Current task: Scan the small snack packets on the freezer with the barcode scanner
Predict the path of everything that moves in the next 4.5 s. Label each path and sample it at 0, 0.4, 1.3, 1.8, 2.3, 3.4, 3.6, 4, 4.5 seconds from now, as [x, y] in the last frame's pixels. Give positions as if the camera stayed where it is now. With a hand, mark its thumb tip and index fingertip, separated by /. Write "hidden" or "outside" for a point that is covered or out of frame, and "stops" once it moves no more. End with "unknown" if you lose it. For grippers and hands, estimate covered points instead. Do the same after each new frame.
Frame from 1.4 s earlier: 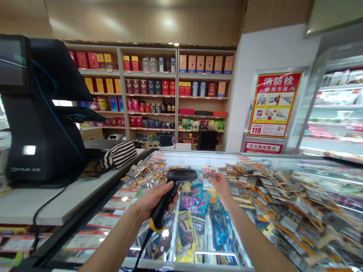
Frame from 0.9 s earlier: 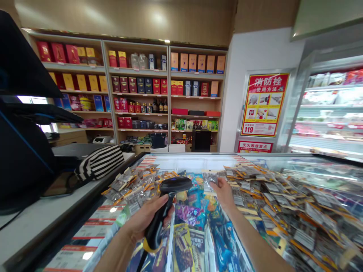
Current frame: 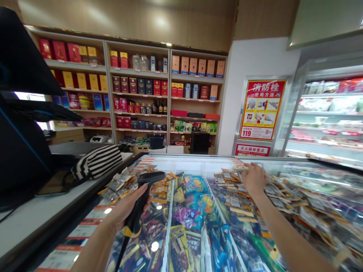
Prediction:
black and yellow barcode scanner: [141, 199] [136, 199] [142, 203] [148, 207] [150, 209] [139, 209] [131, 225] [120, 246] [117, 230]
small clear snack packet with orange edges: hidden [168, 190] [201, 176] [199, 177] [197, 178] [198, 178] [191, 186] [192, 190] [198, 188]
left hand: [148, 186]/[151, 196] [143, 185]/[146, 194] [148, 188]/[155, 197] [153, 191]/[161, 198] [152, 193]/[163, 200] [141, 189]/[151, 202] [139, 204]/[147, 214] [130, 219]/[140, 231] [126, 209]/[135, 217]
right hand: [243, 171]/[242, 164] [166, 195]/[169, 184] [205, 179]/[202, 177] [204, 179]/[203, 175] [203, 179]/[200, 175] [202, 177]/[199, 177] [194, 183]/[194, 181] [194, 189]/[193, 185] [200, 186]/[200, 182]

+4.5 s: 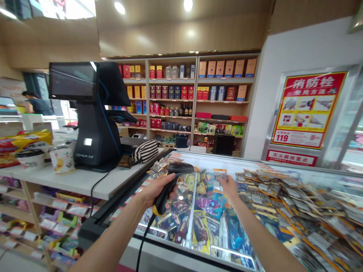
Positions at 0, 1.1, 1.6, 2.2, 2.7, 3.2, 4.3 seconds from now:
black and yellow barcode scanner: [170, 185] [156, 193] [163, 197] [170, 197] [167, 194] [160, 182] [116, 198]
small clear snack packet with orange edges: [220, 180] [199, 179] [201, 184] [217, 178] [219, 178] hidden hidden
left hand: [174, 175]/[178, 182] [161, 181]/[164, 190] [169, 184]/[173, 194] [174, 183]/[179, 194] [173, 181]/[176, 190] [163, 172]/[167, 179] [123, 185]/[127, 192]
right hand: [221, 178]/[221, 176] [202, 183]/[199, 183] [205, 193]/[202, 186] [220, 182]/[217, 177] [222, 181]/[220, 176] [216, 177]/[217, 174] [171, 184]/[176, 184]

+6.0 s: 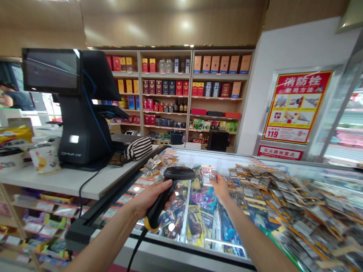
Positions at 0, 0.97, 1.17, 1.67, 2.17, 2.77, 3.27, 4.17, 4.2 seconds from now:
black and yellow barcode scanner: [165, 193] [155, 188] [150, 187] [195, 187] [227, 184] [223, 191] [226, 190] [226, 195] [226, 195]
small clear snack packet with orange edges: [209, 175] [236, 173] [235, 177] hidden hidden hidden hidden hidden hidden
small clear snack packet with orange edges: hidden hidden hidden hidden [174, 170] [185, 173] [186, 170] stops
left hand: [170, 182]/[174, 192] [161, 175]/[164, 184] [155, 175]/[159, 182] [192, 171]/[202, 183] [178, 177]/[178, 176] [180, 173]/[179, 173] [186, 172]/[185, 172] stops
right hand: [211, 180]/[210, 175] [241, 173]/[240, 170] [242, 174]/[243, 169] [203, 177]/[196, 177] [227, 173]/[221, 175] [222, 176]/[214, 179] [224, 177]/[217, 182] stops

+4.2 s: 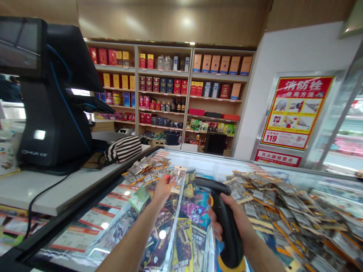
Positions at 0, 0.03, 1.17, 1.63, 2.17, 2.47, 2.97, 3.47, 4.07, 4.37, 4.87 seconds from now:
black and yellow barcode scanner: [223, 219] [223, 219] [222, 221] [268, 194] [254, 196] [248, 199] [237, 199] [231, 207] [229, 206] [231, 205] [248, 209]
small clear snack packet with orange edges: [178, 178] [178, 178] [177, 180] [192, 182] [234, 189] [234, 189] hidden hidden hidden hidden hidden
small clear snack packet with orange edges: hidden hidden hidden hidden hidden hidden hidden [168, 170] [169, 171] [170, 172] [187, 175]
left hand: [175, 182]/[174, 180] [175, 183]/[174, 180] [174, 182]/[173, 179] [190, 184]/[189, 178] [195, 174]/[191, 168] [165, 163]/[159, 155] [167, 172]/[164, 164] [165, 172]/[162, 168] unknown
right hand: [221, 196]/[210, 203] [222, 196]/[210, 202] [220, 198]/[208, 208] [265, 181]/[258, 181] [253, 182]/[246, 183] [245, 185]/[239, 184] [234, 190]/[229, 199] [227, 192]/[221, 200] [227, 191]/[220, 195] [229, 192]/[220, 197] [242, 191]/[232, 197]

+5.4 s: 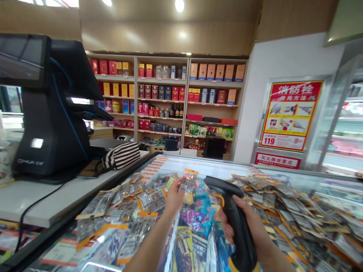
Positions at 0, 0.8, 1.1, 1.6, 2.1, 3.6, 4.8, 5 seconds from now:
black and yellow barcode scanner: [233, 218] [269, 199] [266, 202] [248, 207] [221, 221] [235, 210] [228, 219] [228, 223]
small clear snack packet with orange edges: [188, 184] [205, 201] [209, 204] [209, 204] hidden hidden hidden hidden
small clear snack packet with orange edges: hidden hidden hidden [165, 189] [180, 193] [190, 191] hidden hidden
left hand: [183, 189]/[185, 179] [207, 212]/[206, 195] [189, 204]/[187, 187] [166, 192]/[165, 186] [173, 187]/[173, 178] [193, 201]/[188, 188] [173, 198]/[169, 178] [179, 190]/[174, 172]
right hand: [231, 198]/[222, 211] [267, 187]/[263, 190] [265, 189]/[259, 191] [245, 192]/[236, 193] [220, 200]/[207, 203] [233, 194]/[230, 201] [227, 199]/[219, 208] [227, 201]/[216, 213]

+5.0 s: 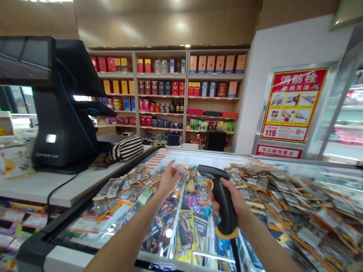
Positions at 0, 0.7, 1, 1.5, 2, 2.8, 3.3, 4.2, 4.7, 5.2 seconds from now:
black and yellow barcode scanner: [222, 198] [239, 186] [238, 186] [226, 191] [227, 192] [223, 196] [225, 195] [240, 184] [236, 187] [229, 189]
small clear snack packet with orange edges: [180, 178] [199, 181] [206, 183] hidden hidden hidden hidden hidden hidden hidden
small clear snack packet with orange edges: hidden hidden hidden hidden hidden [179, 181] [189, 176] [198, 179] [204, 182] [204, 182]
right hand: [221, 181]/[212, 190] [239, 173]/[229, 176] [237, 174]/[229, 178] [226, 177]/[218, 179] [226, 178]/[218, 184] [222, 179]/[214, 186] [226, 178]/[217, 184] [242, 172]/[234, 175] [237, 174]/[228, 177] [228, 177]/[221, 181]

